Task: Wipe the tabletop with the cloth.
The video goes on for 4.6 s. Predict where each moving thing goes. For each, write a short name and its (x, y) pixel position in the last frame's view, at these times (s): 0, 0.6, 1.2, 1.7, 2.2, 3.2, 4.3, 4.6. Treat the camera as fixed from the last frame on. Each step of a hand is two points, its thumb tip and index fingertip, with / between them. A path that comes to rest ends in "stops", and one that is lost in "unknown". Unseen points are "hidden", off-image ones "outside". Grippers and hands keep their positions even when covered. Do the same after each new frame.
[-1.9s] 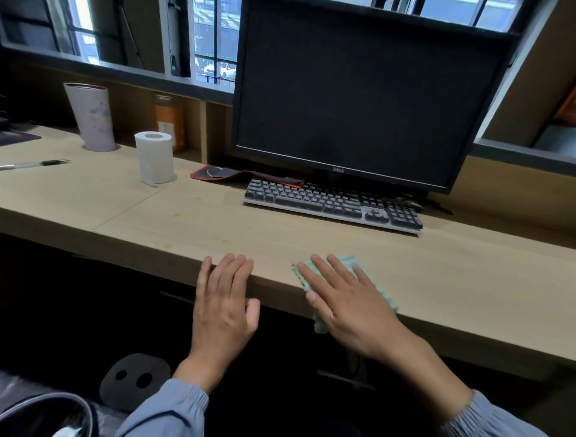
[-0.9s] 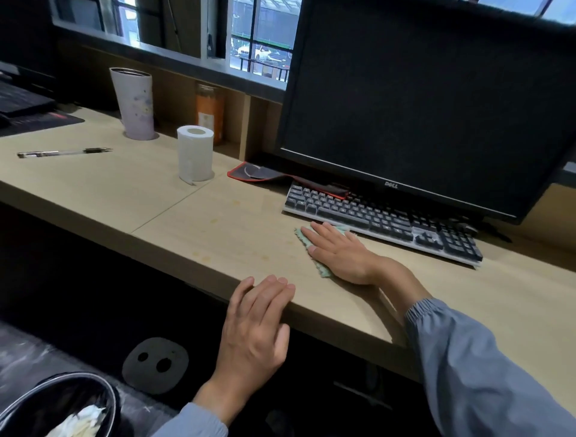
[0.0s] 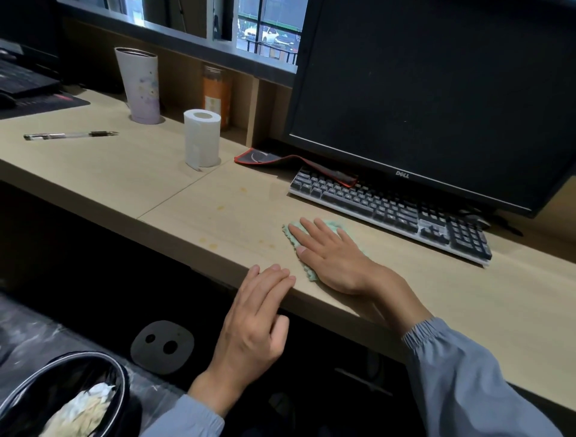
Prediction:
light green cloth: (320, 248) (313, 270) (289, 256) (277, 236) (277, 214) (255, 229) (242, 229) (247, 215)
left hand: (268, 310)/(286, 276) (192, 260)/(200, 242) (193, 174)/(187, 182) (189, 183)/(175, 182) (187, 187)/(175, 182) stops
right hand: (300, 246)/(291, 223) (286, 269)/(275, 241) (257, 254)/(250, 227) (254, 232)/(249, 211) (262, 214)/(253, 196) (233, 232)/(223, 210) (221, 228)/(211, 209) (230, 213)/(223, 195)

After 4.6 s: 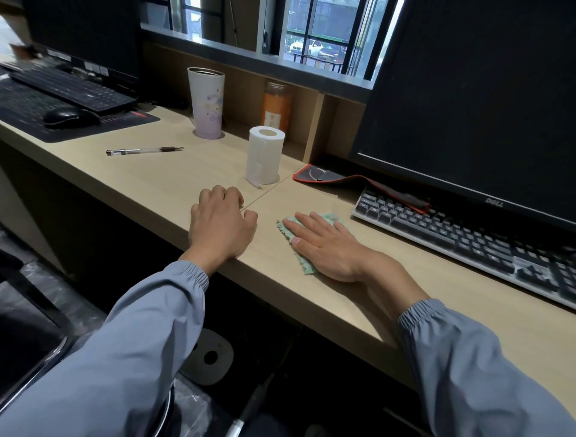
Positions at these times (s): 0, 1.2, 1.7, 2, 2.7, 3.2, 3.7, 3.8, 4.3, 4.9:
light green cloth: (311, 241) (327, 203) (313, 200) (306, 199) (289, 219) (267, 245) (259, 259) (257, 258) (309, 281) (301, 274)
left hand: (247, 208)/(238, 203) (248, 207)/(240, 202) (247, 206)/(241, 203) (246, 204)/(239, 201) (234, 192)/(234, 202) (221, 186)/(234, 190) (217, 179)/(239, 188) (218, 179)/(240, 188) (233, 210)/(239, 197) (253, 213)/(249, 210)
right hand: (294, 238)/(285, 217) (308, 194)/(318, 185) (283, 190)/(297, 178) (277, 190)/(291, 177) (259, 207)/(268, 192) (229, 235)/(230, 214) (227, 270)/(210, 237) (223, 268)/(207, 235) (291, 303)/(264, 260) (280, 290)/(256, 250)

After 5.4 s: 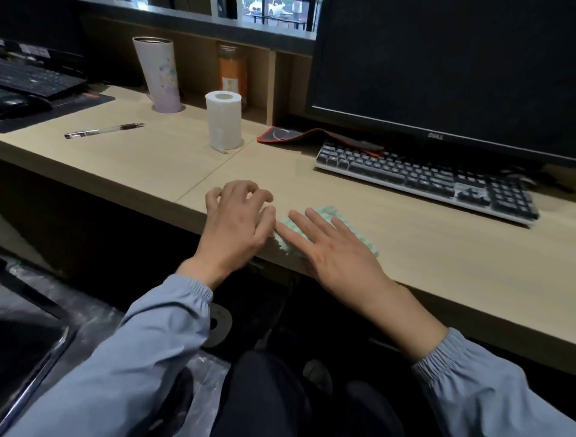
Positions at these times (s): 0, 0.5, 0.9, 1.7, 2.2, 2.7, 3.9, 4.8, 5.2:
light green cloth: (325, 236) (385, 258) (453, 282) outside outside outside outside outside (538, 285)
left hand: (269, 208)/(268, 203) (331, 259)/(321, 237) (397, 284)/(390, 254) (537, 308)/(510, 287) (565, 306)/(522, 289) outside/(552, 295) (536, 277)/(507, 265) (516, 270)/(500, 265) (451, 250)/(441, 245)
right hand: (310, 252)/(280, 217) (368, 275)/(344, 236) (422, 298)/(410, 256) (553, 353)/(543, 294) outside outside outside outside (518, 260)/(535, 241)

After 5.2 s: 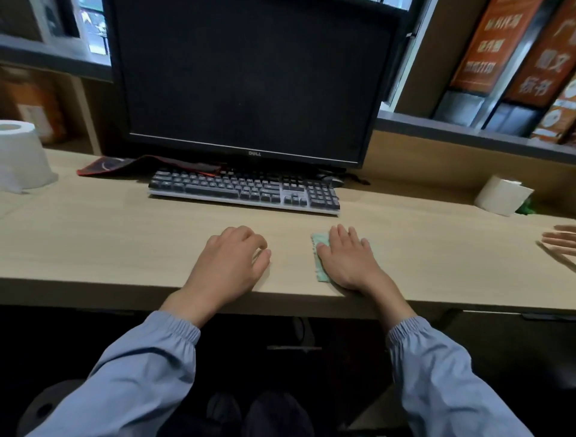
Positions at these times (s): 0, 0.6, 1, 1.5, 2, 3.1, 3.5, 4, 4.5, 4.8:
light green cloth: (340, 258) (235, 249) (145, 244) (57, 237) (30, 220) (94, 220) (132, 226) (195, 229) (262, 235) (307, 239)
left hand: (266, 248)/(264, 245) (155, 230)/(156, 229) (84, 228)/(87, 229) outside/(7, 218) outside outside (38, 214)/(43, 210) (165, 222)/(167, 220) (243, 226)/(240, 221) (277, 233)/(275, 224)
right hand: (322, 242)/(335, 225) (218, 235)/(236, 214) (131, 234)/(156, 209) (50, 228)/(87, 204) (28, 210)/(72, 192) (91, 213)/(105, 193) (131, 219)/(133, 199) (183, 223)/(181, 202) (244, 227)/(238, 208) (286, 230)/(281, 211)

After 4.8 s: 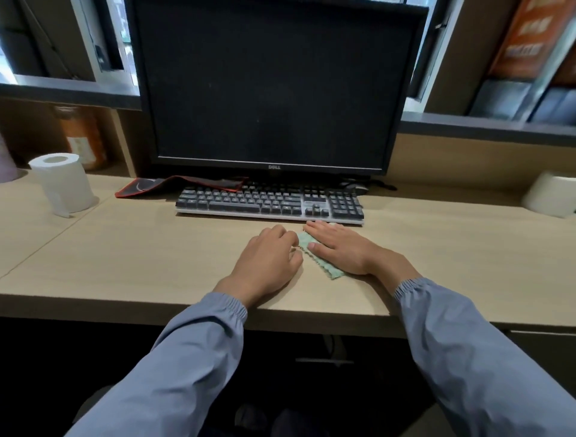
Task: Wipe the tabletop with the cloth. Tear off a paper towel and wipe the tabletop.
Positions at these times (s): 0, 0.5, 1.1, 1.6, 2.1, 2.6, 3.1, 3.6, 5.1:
light green cloth: (330, 253) (406, 256) (407, 231) (392, 207) (389, 202) (391, 201) (398, 198) (399, 203) hidden
left hand: (300, 247)/(297, 238) (342, 248)/(338, 241) (359, 237)/(347, 243) (370, 244)/(353, 232) (362, 249)/(348, 234) (362, 250)/(348, 235) (355, 243)/(345, 243) (246, 227)/(243, 223) (12, 205)/(12, 188)
right hand: (309, 243)/(304, 224) (385, 245)/(379, 226) (391, 223)/(389, 210) (382, 200)/(385, 193) (377, 195)/(380, 192) (378, 192)/(383, 190) (381, 198)/(382, 193) (274, 200)/(274, 206) (41, 191)/(49, 195)

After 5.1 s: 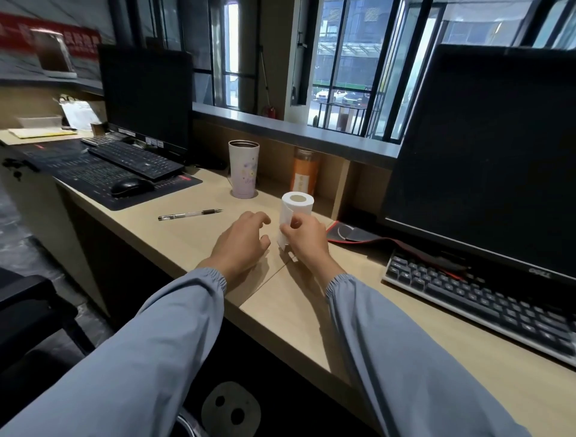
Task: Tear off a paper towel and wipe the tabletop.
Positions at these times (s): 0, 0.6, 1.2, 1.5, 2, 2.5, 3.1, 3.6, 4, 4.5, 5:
white paper roll: (296, 216) (311, 223) (309, 221) (309, 222) (303, 218) stops
white paper towel sheet: hidden (331, 240) (324, 240) (319, 231) (331, 234) (332, 268) (331, 249) (330, 251) (332, 250) (332, 258) (307, 276)
left hand: (266, 234)/(268, 219) (304, 232)/(314, 203) (306, 227)/(310, 203) (306, 227)/(310, 203) (305, 222)/(303, 196) (299, 246)/(293, 237) (289, 255)/(292, 258) (285, 254)/(290, 257) (281, 253)/(289, 257) (277, 251)/(288, 255) (276, 253)/(287, 256)
right hand: (283, 226)/(285, 229) (346, 235)/(343, 239) (324, 237)/(326, 224) (319, 240)/(325, 253) (342, 245)/(336, 233) (306, 275)/(310, 273) (308, 252)/(313, 240) (307, 258)/(308, 244) (310, 255)/(312, 242) (311, 267)/(309, 251) (287, 288)/(281, 269)

